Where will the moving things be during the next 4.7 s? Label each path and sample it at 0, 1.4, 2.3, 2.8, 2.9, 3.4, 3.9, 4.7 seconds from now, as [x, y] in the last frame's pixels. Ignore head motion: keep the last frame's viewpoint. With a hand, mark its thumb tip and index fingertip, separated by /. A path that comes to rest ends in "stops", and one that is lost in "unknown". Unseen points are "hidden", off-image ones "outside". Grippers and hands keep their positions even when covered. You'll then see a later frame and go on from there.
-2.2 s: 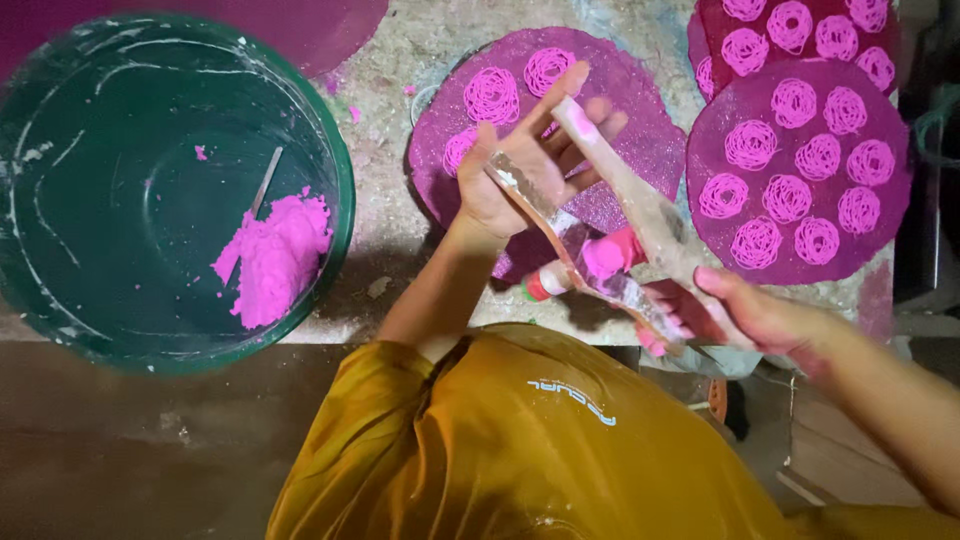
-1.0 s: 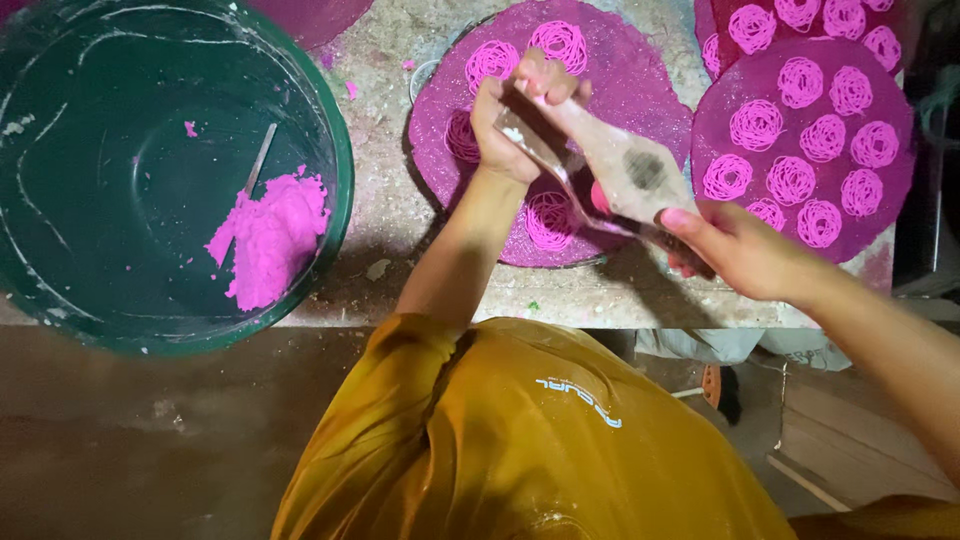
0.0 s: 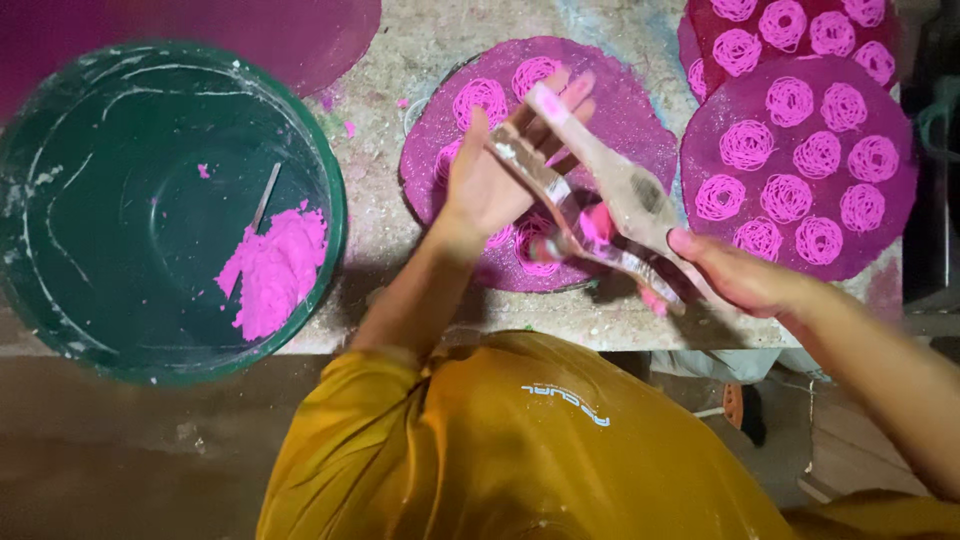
wooden dough press: [612, 213] [625, 133] [686, 146] [794, 168] [799, 169] [683, 212] [668, 186] [688, 148]
left hand: [471, 111]/[557, 85] [542, 67]/[580, 90] [601, 159]/[592, 150] [608, 166]/[602, 156] [594, 159]/[587, 157] [560, 96]/[635, 94] [545, 73]/[579, 111] [581, 53]/[633, 72]
right hand: [682, 228]/[645, 254] [673, 163]/[678, 201] [756, 197]/[699, 218] [855, 243]/[759, 236] [862, 241]/[762, 233] [751, 239]/[708, 280] [719, 209]/[719, 249] [741, 178]/[730, 190]

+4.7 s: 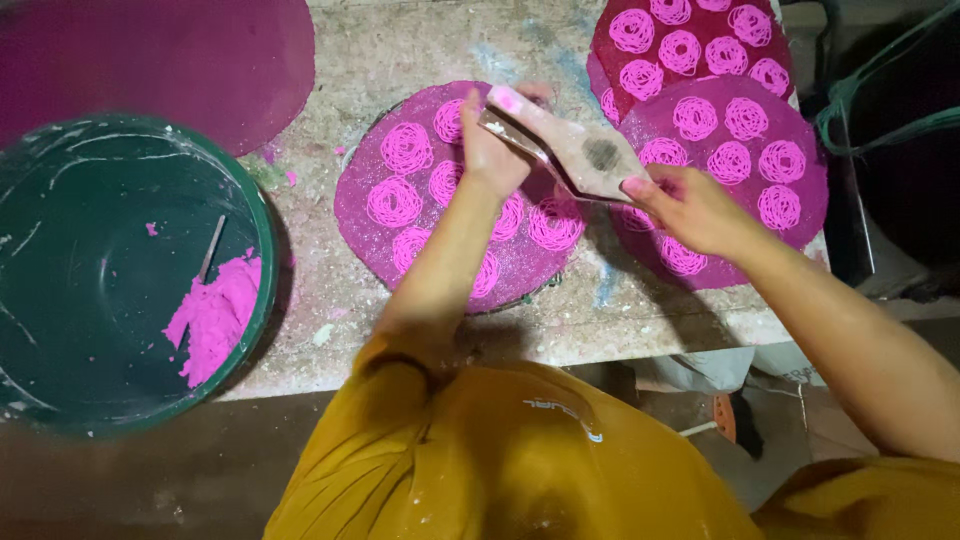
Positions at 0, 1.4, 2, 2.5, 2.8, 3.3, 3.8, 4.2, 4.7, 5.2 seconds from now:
wooden dough press: [585, 162] [514, 99] [520, 87] [541, 70] [532, 80] [279, 422] [182, 310] outside outside outside
metal spreading knife: [211, 251] [211, 251] [211, 251] [211, 251] [211, 251] [211, 251] [196, 241] [184, 234] hidden hidden
left hand: [481, 89]/[526, 101] [419, 26]/[429, 55] [421, 19]/[463, 18] [469, 63]/[473, 72] [452, 139]/[448, 79] [266, 428]/[295, 374] [99, 369]/[153, 362] [20, 325]/outside outside outside
right hand: [631, 184]/[632, 196] [553, 109]/[571, 118] [558, 100]/[575, 115] [573, 90]/[587, 109] [562, 144]/[565, 129] [286, 435]/[336, 375] [137, 199]/[119, 194] [175, 226]/[156, 228] [204, 250]/[208, 235] [201, 225]/[204, 218]

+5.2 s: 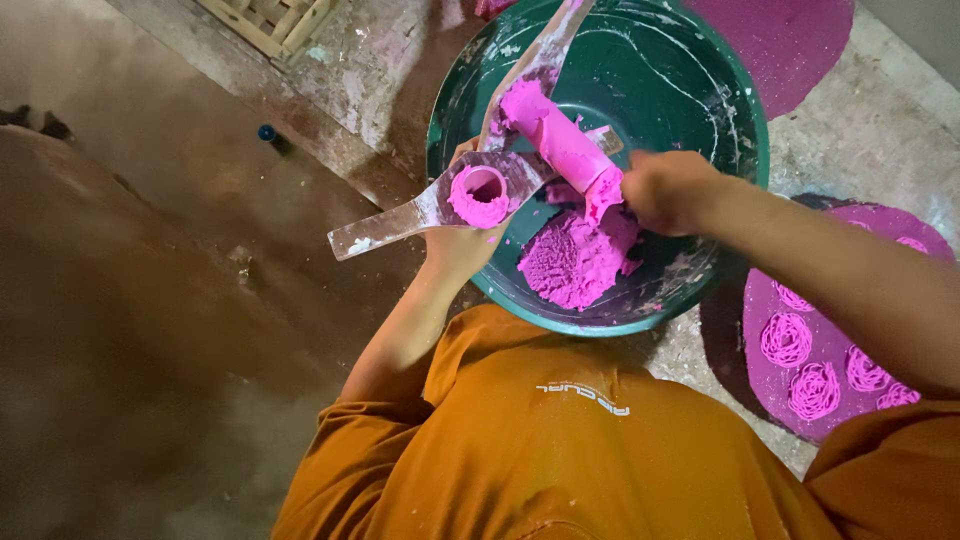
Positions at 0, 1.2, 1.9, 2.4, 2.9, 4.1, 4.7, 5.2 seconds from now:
wooden dough press: [502, 172] [583, 210] [584, 175] [545, 111] [538, 109] [787, 434] outside outside
metal spreading knife: hidden [690, 217] [612, 227] [590, 210] [590, 221] [639, 273] stops
round magenta mesh mat: [765, 37] [765, 37] [765, 37] [765, 37] [765, 37] [765, 37] [765, 37] [763, 2]
left hand: [520, 196]/[496, 149] [586, 234]/[594, 166] [585, 221]/[598, 157] [556, 139]/[537, 65] [540, 151]/[505, 77] [757, 458]/[775, 433] [882, 188]/[916, 144] [803, 92]/[798, 79]
right hand: [640, 204]/[637, 194] [726, 242]/[716, 224] [657, 250]/[645, 230] [611, 242]/[606, 189] [625, 255]/[606, 211] [816, 504]/[940, 489] outside [926, 531]/[957, 501]

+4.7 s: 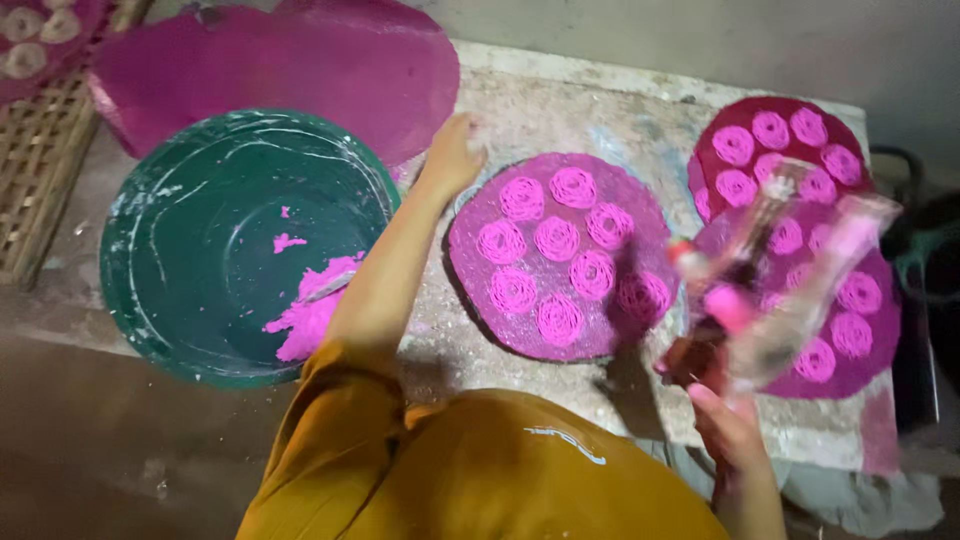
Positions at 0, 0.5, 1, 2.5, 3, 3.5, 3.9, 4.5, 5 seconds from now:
wooden dough press: [746, 312] [795, 337] [793, 336] [578, 285] [565, 272] [566, 265] [572, 263] [548, 252] [524, 215]
round magenta mesh mat: [365, 75] [360, 73] [497, 102] [559, 247] stops
left hand: [492, 142]/[484, 105] [419, 108]/[415, 101] [542, 102]/[554, 79] [474, 201]/[494, 188] [454, 185]/[483, 186] [469, 172]/[496, 171] [502, 227]/[534, 234] [413, 165]/[470, 153] [402, 159]/[433, 169]
right hand: [693, 393]/[690, 340] [728, 376]/[744, 336] [725, 388]/[738, 341] [636, 315]/[625, 355] [607, 301]/[614, 337] [607, 292]/[614, 321] [610, 290]/[610, 308] [597, 257]/[585, 297] [563, 226]/[586, 257]

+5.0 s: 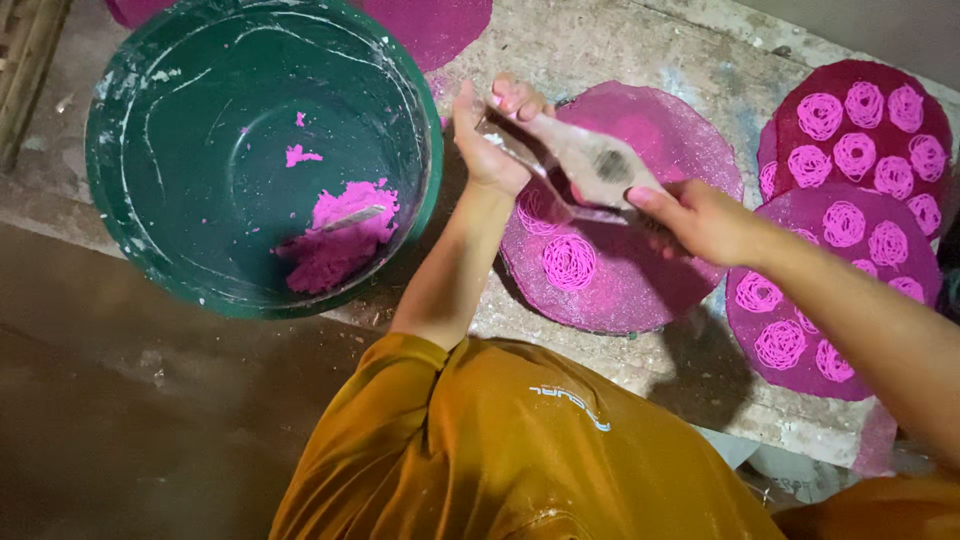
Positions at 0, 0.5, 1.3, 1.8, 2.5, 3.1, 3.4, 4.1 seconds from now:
wooden dough press: [593, 172] [593, 157] [633, 129] [597, 104] [614, 109] [624, 82] [648, 81] [660, 98]
left hand: [460, 80]/[495, 98] [463, 61]/[499, 79] [513, 178]/[508, 147] outside/[506, 30] [490, 12]/[523, 40] [546, 53]/[575, 90] [553, 95]/[541, 62] outside/[590, 10]
right hand: [635, 193]/[648, 231] [635, 180]/[647, 210] [674, 159]/[661, 184] [641, 129]/[645, 159] [654, 126]/[663, 160] [662, 109]/[663, 139] [686, 106]/[685, 145] [705, 112]/[708, 158]

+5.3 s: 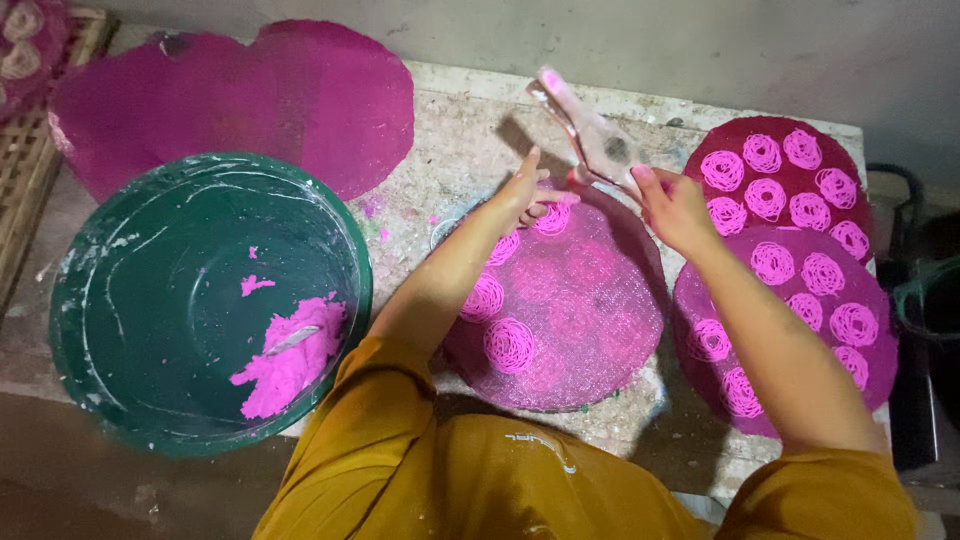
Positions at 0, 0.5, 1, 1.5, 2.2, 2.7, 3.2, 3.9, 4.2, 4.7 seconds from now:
wooden dough press: [603, 153] [543, 216] [304, 489] [243, 331] [146, 355] [135, 357] [188, 328] [76, 287] [81, 299] outside
metal spreading knife: [293, 339] [293, 339] [293, 339] [280, 323] [263, 302] [260, 390] [163, 344] [96, 347] [108, 329] [185, 353]
left hand: [541, 141]/[553, 167] [564, 266]/[576, 227] [278, 511]/[303, 470] [182, 380]/[221, 361] [172, 358]/[121, 326] [173, 362]/[107, 328] [204, 347]/[160, 303] [115, 302]/[55, 276] [113, 315]/[40, 273] [41, 337]/[13, 311]
right hand: [634, 163]/[639, 203] [591, 277]/[606, 260] [346, 489]/[367, 461] [275, 261]/[246, 260] [349, 310]/[328, 295] [336, 397]/[310, 374] [257, 323]/[266, 304] [207, 342]/[193, 309] [199, 306]/[212, 285] [273, 329]/[265, 317]

